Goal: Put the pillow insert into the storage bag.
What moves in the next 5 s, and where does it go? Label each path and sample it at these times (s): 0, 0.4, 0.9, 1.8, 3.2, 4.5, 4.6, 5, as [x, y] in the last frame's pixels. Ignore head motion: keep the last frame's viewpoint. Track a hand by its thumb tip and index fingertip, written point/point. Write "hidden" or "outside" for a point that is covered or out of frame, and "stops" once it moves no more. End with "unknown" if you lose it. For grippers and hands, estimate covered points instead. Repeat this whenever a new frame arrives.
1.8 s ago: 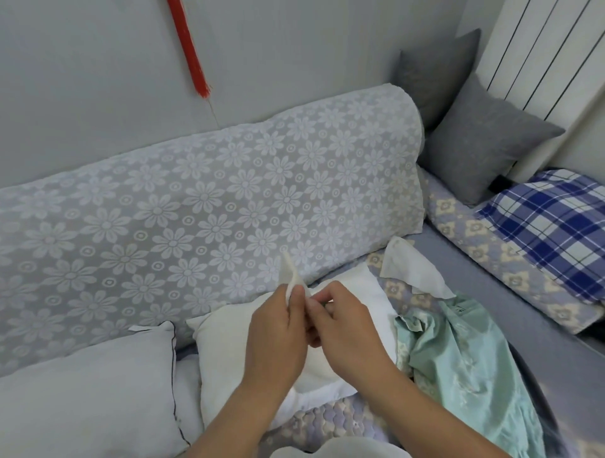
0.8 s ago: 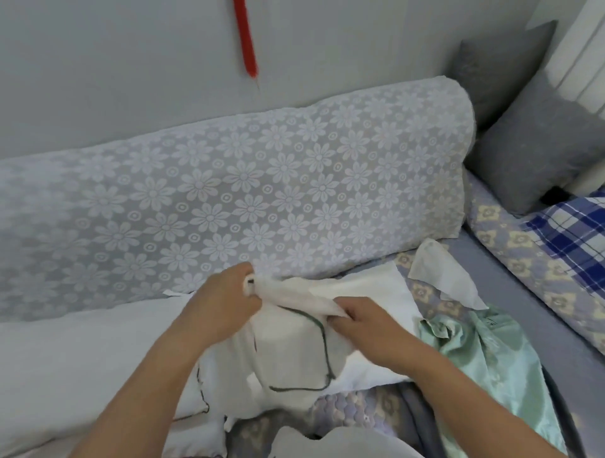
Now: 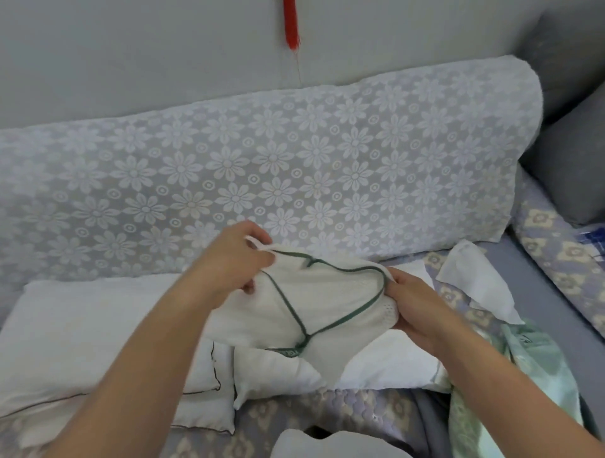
white mesh bag with green zipper: [298, 307] [323, 312] [359, 323] stops
light green pillowcase: [534, 378] [534, 378] [549, 400] outside outside outside outside outside
left hand: [272, 252]/[270, 241] [337, 324]/[331, 312] [400, 380]/[394, 370] outside outside [496, 102]/[521, 75] [483, 112]/[494, 92] [550, 87]/[602, 84]
right hand: [374, 279]/[359, 273] [432, 345]/[417, 336] [551, 427]/[548, 415] outside outside outside outside outside

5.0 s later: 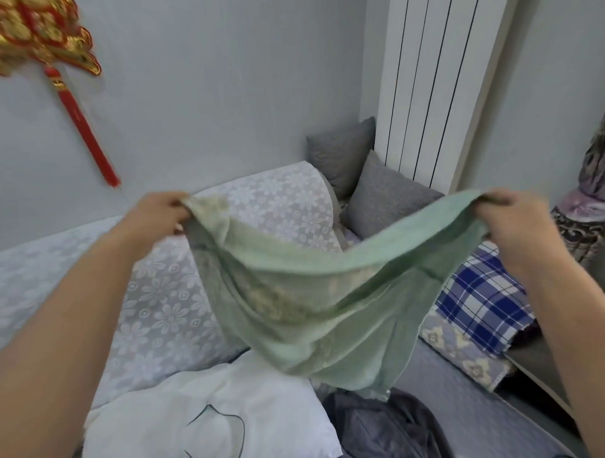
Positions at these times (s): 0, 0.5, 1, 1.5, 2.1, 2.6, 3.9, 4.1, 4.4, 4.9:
light green pillowcase: [326, 307] [331, 344] [345, 275] [324, 306] [297, 334] [308, 450] [330, 342] [337, 431] [338, 445] [334, 426]
left hand: [191, 212]/[206, 208] [206, 282]/[196, 294] [199, 302]/[209, 302] [177, 264]/[192, 259] [173, 263]/[175, 256] outside unknown
right hand: [475, 199]/[464, 190] [439, 302]/[444, 310] [430, 342]/[432, 319] [457, 281]/[445, 286] [425, 326]/[405, 299] outside [465, 392]/[468, 399] outside outside [471, 436]/[469, 443]

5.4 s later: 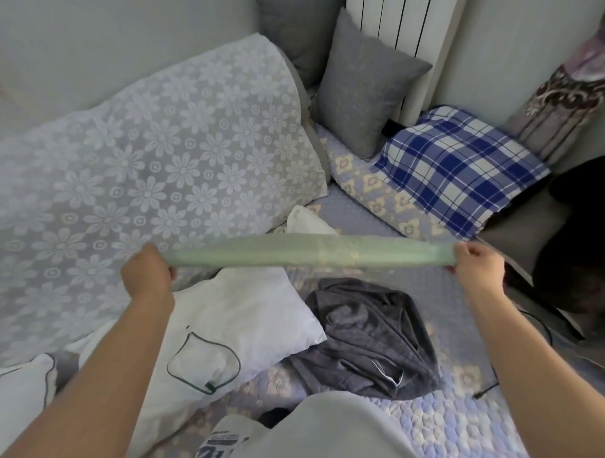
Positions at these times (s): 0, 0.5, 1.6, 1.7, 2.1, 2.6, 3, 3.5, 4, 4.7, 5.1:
light green pillowcase: [312, 251] [314, 348] [306, 350] [305, 354] [297, 322] [259, 321] [251, 337] [229, 315] [225, 312] [256, 316] [274, 360]
left hand: [154, 250]/[163, 254] [200, 415]/[193, 408] [289, 304]/[295, 303] [294, 304]/[300, 305] [264, 272]/[282, 279] [252, 257]/[263, 280] [247, 276]/[253, 294] [200, 251]/[212, 272] [180, 236]/[192, 255] [226, 244]/[248, 246] [282, 263]/[293, 258]
right hand: [460, 242]/[456, 243] [426, 401]/[430, 398] [315, 293]/[319, 305] [306, 299]/[309, 307] [340, 285]/[321, 271] [300, 310]/[295, 282] [287, 348]/[293, 338] [300, 310]/[301, 309] [328, 309]/[326, 304] [321, 276]/[331, 279] [273, 297]/[272, 273]

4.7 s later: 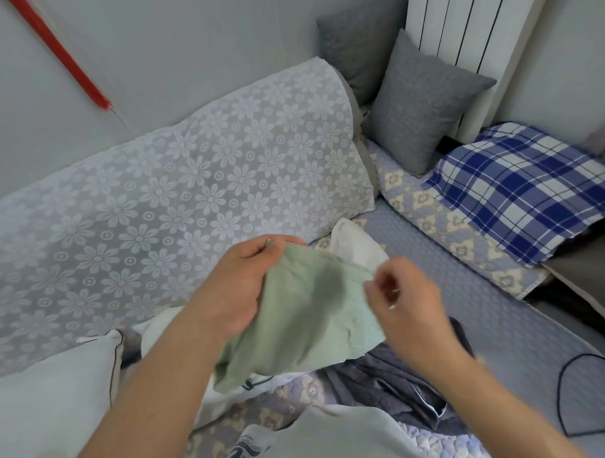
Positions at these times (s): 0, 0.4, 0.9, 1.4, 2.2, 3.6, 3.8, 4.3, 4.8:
white mesh bag with green zipper: [165, 330] [165, 330] [165, 330] [165, 330] [165, 330] [199, 342] [186, 343] [163, 343] [173, 346]
light green pillowcase: [302, 312] [317, 354] [333, 327] [397, 316] [400, 386] [300, 301] [262, 320] [220, 331] [267, 335]
left hand: [282, 243]/[300, 247] [330, 265]/[340, 263] [322, 314]/[301, 274] [312, 310]/[306, 315] [343, 435]/[356, 441] [231, 352]/[213, 365] [212, 354]/[206, 357] [195, 338]/[194, 341] [199, 339]/[201, 336]
right hand: [366, 282]/[376, 285] [320, 295]/[320, 274] [348, 270]/[351, 274] [439, 260]/[445, 265] outside [300, 300]/[295, 296] [282, 310]/[281, 311] [236, 318]/[232, 322] [290, 316]/[283, 311]

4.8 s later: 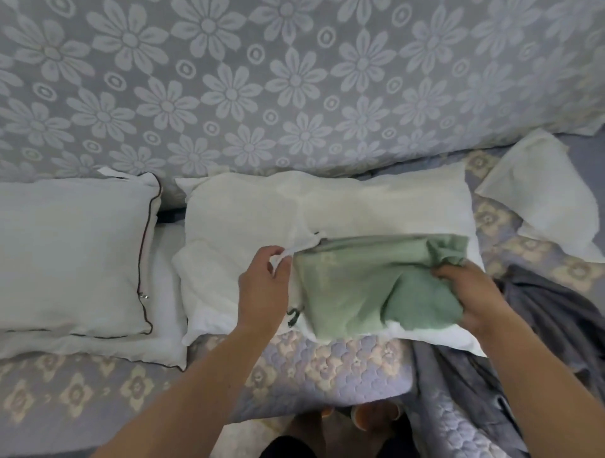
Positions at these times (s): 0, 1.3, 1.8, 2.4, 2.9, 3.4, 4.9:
white mesh bag with green zipper: [236, 246] [238, 256] [221, 248] [197, 259] [121, 280] [280, 167] [282, 280]
light green pillowcase: [378, 283] [312, 294] [248, 354] [206, 325] [86, 273] [85, 208] [262, 268]
left hand: [283, 256]/[285, 252] [284, 307]/[282, 324] [243, 295]/[231, 267] [163, 278]/[171, 271] outside outside/[23, 167] [265, 364]/[264, 366]
right hand: [432, 276]/[419, 261] [314, 295]/[306, 283] [242, 334]/[215, 304] [299, 300]/[287, 306] [159, 315]/[147, 312] unknown

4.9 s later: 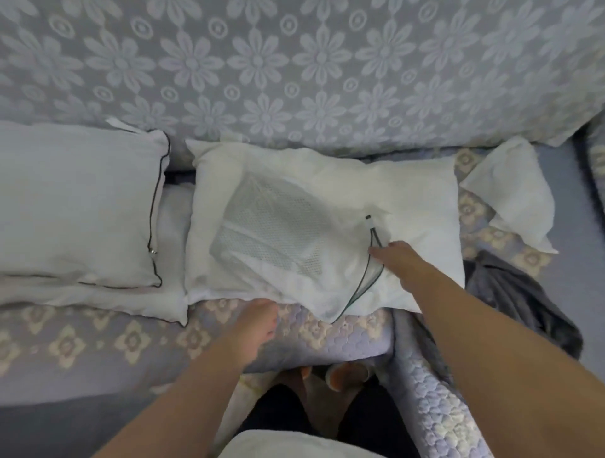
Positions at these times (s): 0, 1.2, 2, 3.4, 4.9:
white mesh bag with green zipper: [288, 246] [356, 295] [325, 269] outside outside
light green pillowcase: [274, 231] hidden [318, 322] outside outside
dark gray pillowcase: [515, 302] [515, 302] [515, 302] [515, 302] [468, 326]
left hand: [274, 316]/[276, 316] [400, 246]/[419, 278] [350, 223]/[375, 235] outside [490, 392]/[500, 398]
right hand: [368, 248]/[377, 250] [434, 286]/[431, 288] [406, 262]/[386, 239] outside [554, 440]/[529, 421]

